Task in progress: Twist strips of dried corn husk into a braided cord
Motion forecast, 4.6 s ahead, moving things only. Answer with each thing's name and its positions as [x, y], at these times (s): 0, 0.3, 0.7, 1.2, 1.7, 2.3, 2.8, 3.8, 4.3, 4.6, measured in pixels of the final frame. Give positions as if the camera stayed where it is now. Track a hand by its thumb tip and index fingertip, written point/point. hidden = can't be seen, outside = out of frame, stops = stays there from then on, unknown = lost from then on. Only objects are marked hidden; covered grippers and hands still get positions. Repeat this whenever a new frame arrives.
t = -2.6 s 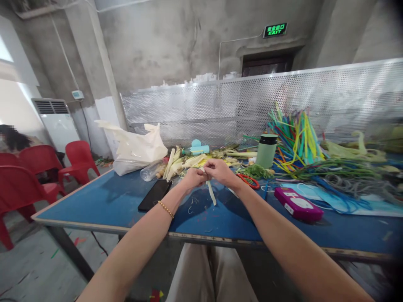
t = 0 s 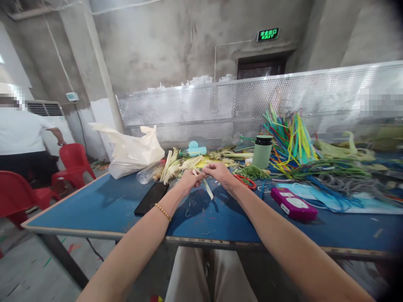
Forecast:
left hand: [208, 175]/[202, 180] [209, 177]/[203, 181] [205, 172]/[201, 176] [206, 178]/[202, 183] [204, 175]/[201, 180] [202, 171]/[198, 175] [202, 173]/[199, 173] stops
right hand: [202, 170]/[207, 174] [203, 171]/[206, 176] [208, 165]/[207, 168] [197, 171]/[198, 172] [199, 167]/[199, 168] [203, 170]/[199, 172] [202, 170]/[199, 171] [203, 171]/[196, 171] [203, 170]/[199, 171] [204, 170]/[199, 171]

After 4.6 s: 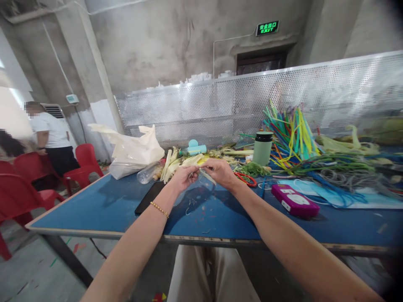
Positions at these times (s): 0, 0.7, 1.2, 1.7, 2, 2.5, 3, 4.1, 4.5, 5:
left hand: [201, 168]/[198, 168] [197, 168]/[195, 167] [192, 166]/[190, 165] [193, 166]/[190, 165] [193, 167]/[191, 166] [196, 168]/[193, 169] [202, 171]/[200, 175] [206, 174]/[198, 178] [200, 169]/[195, 172] [199, 166]/[194, 169]
right hand: [204, 168]/[199, 169] [205, 169]/[201, 166] [201, 171]/[201, 168] [202, 173]/[196, 172] [201, 176]/[200, 171] [200, 170]/[202, 172] [203, 170]/[203, 171] [204, 172]/[201, 172] [213, 160]/[213, 162] [204, 160]/[209, 163]

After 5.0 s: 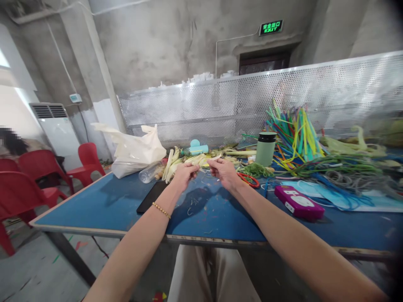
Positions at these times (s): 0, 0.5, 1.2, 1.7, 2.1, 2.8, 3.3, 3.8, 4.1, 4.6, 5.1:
pale corn husk cord with loose strip ends: [203, 167] [201, 167] [202, 170] [202, 173] [202, 172] [204, 176] [204, 180] [204, 179] [204, 174] stops
left hand: [202, 166]/[197, 169] [199, 168]/[197, 167] [201, 171]/[198, 170] [203, 177]/[198, 177] [207, 177]/[198, 178] [208, 184]/[202, 184] [209, 190]/[202, 190] [208, 188]/[201, 187] [207, 181]/[202, 177] [205, 177]/[195, 177] [206, 174]/[195, 176]
right hand: [206, 160]/[211, 163] [207, 167]/[203, 161] [203, 169]/[203, 170] [202, 173]/[206, 177] [203, 174]/[207, 175] [206, 179]/[202, 172] [206, 185]/[209, 184] [205, 185]/[207, 183] [203, 178]/[210, 177] stops

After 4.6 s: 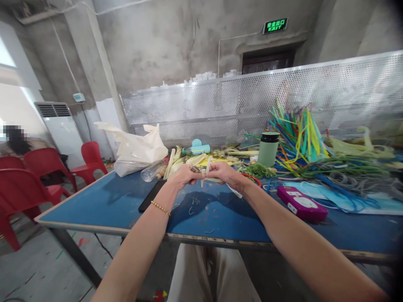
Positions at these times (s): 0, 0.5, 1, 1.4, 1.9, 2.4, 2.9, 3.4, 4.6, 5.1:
right hand: [204, 176]/[210, 176] [206, 175]/[211, 177] [204, 175]/[211, 177] [207, 173]/[213, 176] [214, 172]/[210, 170] [207, 166]/[210, 173] [205, 166]/[208, 172] [210, 168]/[212, 171] [203, 173]/[205, 174] [205, 175]/[204, 175]

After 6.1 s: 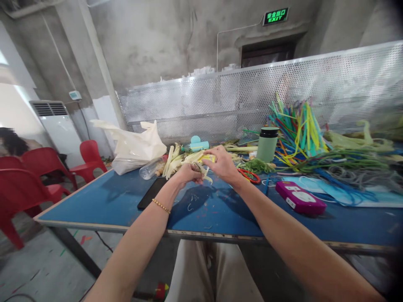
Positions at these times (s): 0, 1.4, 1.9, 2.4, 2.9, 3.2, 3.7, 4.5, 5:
pale corn husk cord with loose strip ends: [200, 169] [203, 166] [198, 162] [197, 162] [195, 161] [194, 161] [199, 163] [203, 164] [205, 164]
left hand: [207, 177]/[202, 177] [208, 168]/[204, 173] [199, 159]/[195, 162] [199, 159]/[195, 162] [195, 157]/[193, 159] [194, 158]/[192, 159] [201, 160]/[197, 163] [206, 164]/[202, 168] [209, 168]/[205, 172]
right hand: [206, 158]/[205, 155] [203, 166]/[209, 169] [205, 162]/[211, 171] [199, 168]/[203, 175] [200, 171]/[201, 176] [200, 172]/[201, 176] [202, 160]/[204, 166] [206, 158]/[208, 163] [205, 159]/[207, 164]

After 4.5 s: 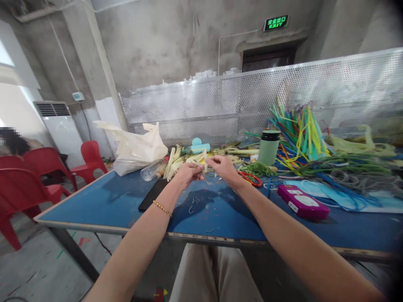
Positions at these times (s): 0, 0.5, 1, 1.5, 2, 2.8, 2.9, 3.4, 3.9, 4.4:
pale corn husk cord with loose strip ends: [204, 166] [206, 166] [203, 166] [206, 175] [205, 176] [206, 178] [205, 174] [206, 168] stops
left hand: [207, 166]/[203, 171] [210, 170]/[206, 174] [209, 168]/[203, 172] [212, 177]/[206, 181] [211, 180]/[205, 179] [210, 180]/[207, 178] [211, 176]/[206, 176] [210, 166]/[205, 171] [210, 170]/[206, 173] [208, 166]/[201, 170]
right hand: [207, 160]/[209, 165] [206, 162]/[208, 166] [206, 162]/[208, 167] [203, 167]/[201, 166] [198, 170]/[196, 172] [200, 168]/[196, 170] [208, 157]/[204, 161] [206, 164]/[209, 168] [206, 164]/[210, 168] [203, 168]/[208, 176]

